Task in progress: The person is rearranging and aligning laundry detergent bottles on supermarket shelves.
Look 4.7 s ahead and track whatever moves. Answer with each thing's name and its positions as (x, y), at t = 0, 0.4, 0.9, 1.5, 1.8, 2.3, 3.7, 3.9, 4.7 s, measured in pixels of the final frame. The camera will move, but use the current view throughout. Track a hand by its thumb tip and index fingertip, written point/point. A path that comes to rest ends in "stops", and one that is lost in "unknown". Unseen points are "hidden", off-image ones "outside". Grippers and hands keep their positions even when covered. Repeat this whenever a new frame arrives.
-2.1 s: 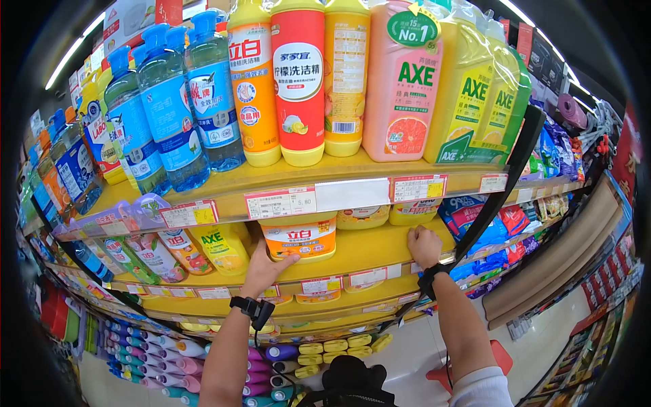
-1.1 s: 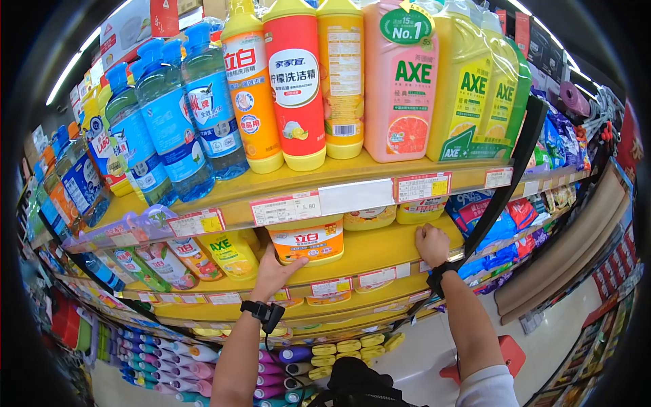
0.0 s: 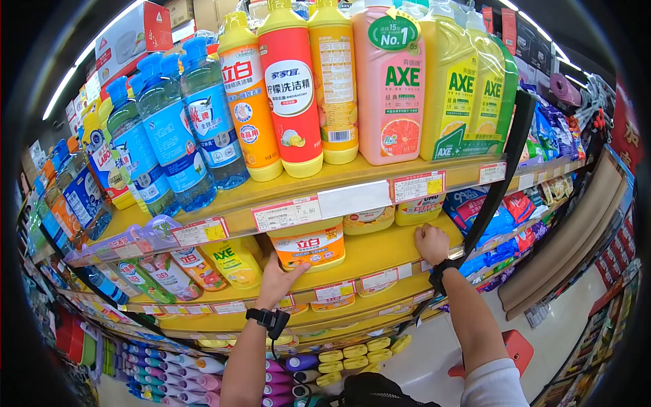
yellow Liby detergent jug with orange label: (308, 246) (312, 245) (334, 245) (401, 230) (409, 226) stops
yellow detergent jug with red lemon label: (368, 221) (368, 221) (368, 221) (368, 221) (368, 221) (371, 216) (371, 223) (368, 223) (315, 232)
left hand: (307, 265)/(290, 249) (308, 265)/(293, 249) (328, 267)/(313, 247) (395, 252)/(372, 235) (388, 242)/(366, 240) (368, 227)/(344, 209) (378, 224)/(351, 200) (376, 226)/(348, 202) (299, 239)/(277, 221)
right hand: (419, 229)/(423, 235) (418, 231)/(423, 236) (377, 268)/(382, 232) (410, 249)/(407, 220) (420, 245)/(415, 219) stops

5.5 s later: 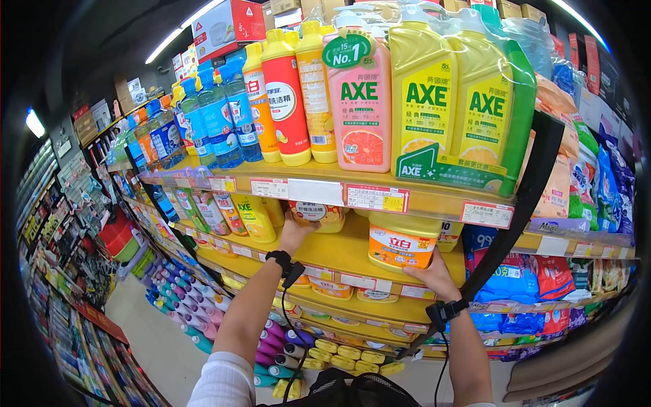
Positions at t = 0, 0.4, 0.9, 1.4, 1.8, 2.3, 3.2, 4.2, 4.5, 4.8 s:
yellow Liby detergent jug with orange label: (403, 243) (402, 243) (402, 243) (403, 243) (403, 244) (394, 242) (379, 240) (370, 226) stops
left hand: (319, 224)/(301, 205) (312, 229)/(299, 212) (310, 238)/(297, 229) stops

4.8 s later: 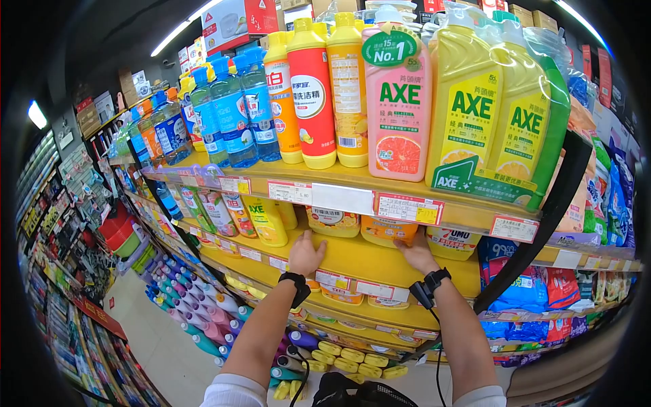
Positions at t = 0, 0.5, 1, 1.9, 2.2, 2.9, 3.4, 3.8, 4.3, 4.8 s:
right hand: (395, 242)/(411, 220) (423, 253)/(424, 253) (450, 265)/(452, 270) (447, 268)/(452, 272) stops

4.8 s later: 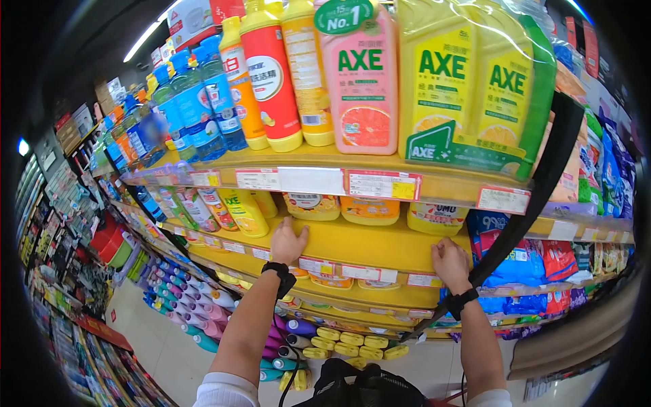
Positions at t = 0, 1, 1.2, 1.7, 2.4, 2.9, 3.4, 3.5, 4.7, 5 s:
yellow Liby detergent jug with orange label: (370, 212) (370, 212) (370, 212) (370, 212) (370, 212) (370, 212) (370, 212) (366, 211) (335, 205) (343, 204)
yellow OMO detergent jug: (437, 218) (432, 216) (432, 215) (435, 212) (434, 211) (428, 215) (374, 222) (348, 221) (303, 205) (302, 204)
right hand: (433, 248)/(439, 251) (428, 187)/(432, 176) (434, 185)/(436, 174) (434, 187)/(437, 171) (425, 197)/(435, 175) (424, 207)/(435, 180) (379, 227)/(385, 186) (350, 224)/(355, 186) (359, 191)/(369, 173) (348, 190)/(363, 165)

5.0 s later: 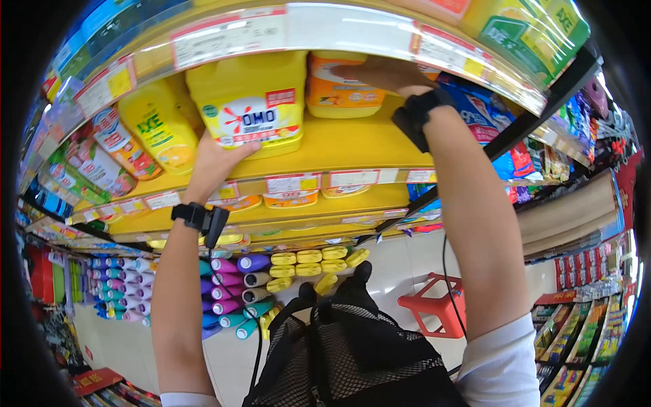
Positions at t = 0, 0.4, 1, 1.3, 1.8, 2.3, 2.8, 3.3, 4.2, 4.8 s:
yellow Liby detergent jug with orange label: (344, 86) (352, 89) (414, 94) (420, 92) (408, 93) (456, 91) stops
yellow OMO detergent jug: (250, 106) (245, 105) (248, 107) (247, 107) (252, 105) (249, 112) (277, 108) (349, 100) (344, 88) (349, 88)
left hand: (256, 145)/(242, 126) (255, 144)/(242, 128) (255, 145)/(241, 127) (255, 145)/(242, 127) (259, 146)/(244, 124) (272, 157)/(245, 118) (270, 160)/(236, 118) (273, 157)/(232, 115) stops
right hand: (334, 71)/(347, 42) (344, 71)/(358, 38) (423, 93)/(434, 63) (430, 91)/(438, 63) (426, 90)/(440, 66) (264, 108)/(275, 61) (286, 108)/(302, 56) (370, 104)/(381, 69) (359, 84)/(372, 54) (400, 126)/(404, 132)

